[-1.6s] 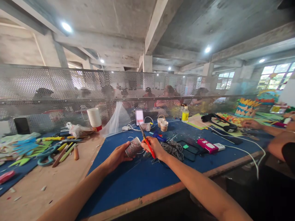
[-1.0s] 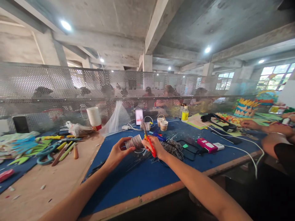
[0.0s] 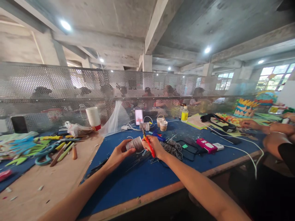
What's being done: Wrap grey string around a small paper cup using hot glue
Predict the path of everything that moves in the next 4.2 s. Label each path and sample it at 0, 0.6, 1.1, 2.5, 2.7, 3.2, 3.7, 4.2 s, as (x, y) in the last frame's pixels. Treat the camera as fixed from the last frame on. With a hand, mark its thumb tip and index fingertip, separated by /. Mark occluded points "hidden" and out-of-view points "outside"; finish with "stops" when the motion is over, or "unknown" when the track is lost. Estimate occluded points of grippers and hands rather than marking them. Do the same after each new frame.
small paper cup wrapped in grey string: (135, 145) (124, 136) stops
left hand: (135, 149)/(134, 141) (125, 138)/(122, 135) (123, 138)/(121, 136) (125, 139)/(121, 136) stops

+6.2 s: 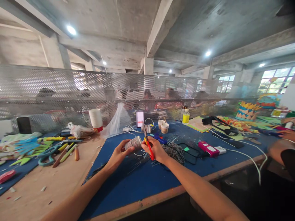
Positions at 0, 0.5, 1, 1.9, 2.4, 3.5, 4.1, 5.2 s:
red and yellow scissors: (147, 142) (149, 141) (150, 141) (148, 141) (147, 144) (148, 143) (147, 143) (182, 140)
left hand: (134, 147)/(133, 141) (138, 153)/(135, 143) (137, 153)/(136, 143) (137, 152)/(133, 142) (133, 146)/(132, 142) (131, 143)/(136, 146) (129, 143)/(135, 148) (129, 143)/(134, 146)
right hand: (140, 146)/(143, 146) (142, 142)/(145, 147) (143, 140)/(146, 148) (142, 146)/(143, 146) (140, 149)/(142, 147) (140, 148)/(143, 148) (140, 148)/(142, 148) (183, 141)/(184, 139)

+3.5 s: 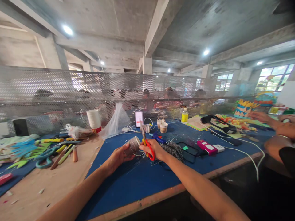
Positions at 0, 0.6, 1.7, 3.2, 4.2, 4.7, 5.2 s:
small paper cup wrapped in grey string: (133, 145) (132, 146) (131, 144) (130, 142) (130, 142) (126, 139) (126, 138)
red and yellow scissors: (146, 143) (146, 143) (180, 139) (181, 135) stops
loose length of grey string: hidden hidden (139, 153) (139, 153) (135, 150) (134, 150) (132, 150)
left hand: (129, 144)/(134, 146) (128, 143)/(134, 148) (127, 143)/(133, 146) (127, 142)/(132, 143) (129, 145)/(133, 144) (124, 141)/(130, 142) (124, 141)/(127, 140)
right hand: (138, 148)/(141, 148) (138, 148)/(141, 148) (181, 140)/(183, 138) (145, 134)/(144, 135) (138, 146)/(137, 147) (135, 148)/(135, 144) (134, 149)/(136, 151)

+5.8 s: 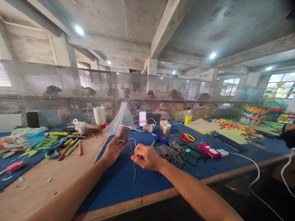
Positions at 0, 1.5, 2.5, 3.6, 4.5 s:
small paper cup wrapped in grey string: (123, 134) (134, 144) (123, 139) (126, 141) (129, 142)
blue hot glue gun: (160, 139) (160, 139) (160, 139) (160, 135) (147, 137)
left hand: (122, 136)/(124, 135) (131, 141)/(138, 140) (123, 134)/(126, 134) (125, 136)/(130, 136) (128, 137)/(133, 138)
right hand: (131, 157)/(136, 161) (141, 143)/(142, 144) (135, 149)/(135, 154) (163, 138)/(163, 133) (143, 143)/(145, 144)

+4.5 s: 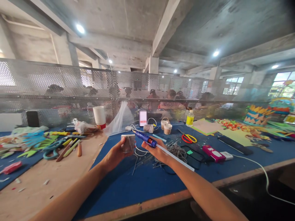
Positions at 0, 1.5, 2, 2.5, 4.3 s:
blue hot glue gun: (147, 139) (144, 141) (143, 142) (144, 140) (142, 145)
left hand: (127, 138)/(133, 139) (132, 144)/(136, 141) (134, 145)/(138, 143) (136, 147)/(139, 144) unknown
right hand: (142, 145)/(145, 147) (140, 146)/(139, 146) (139, 149)/(135, 149) (140, 147)/(136, 149) (137, 152)/(144, 152)

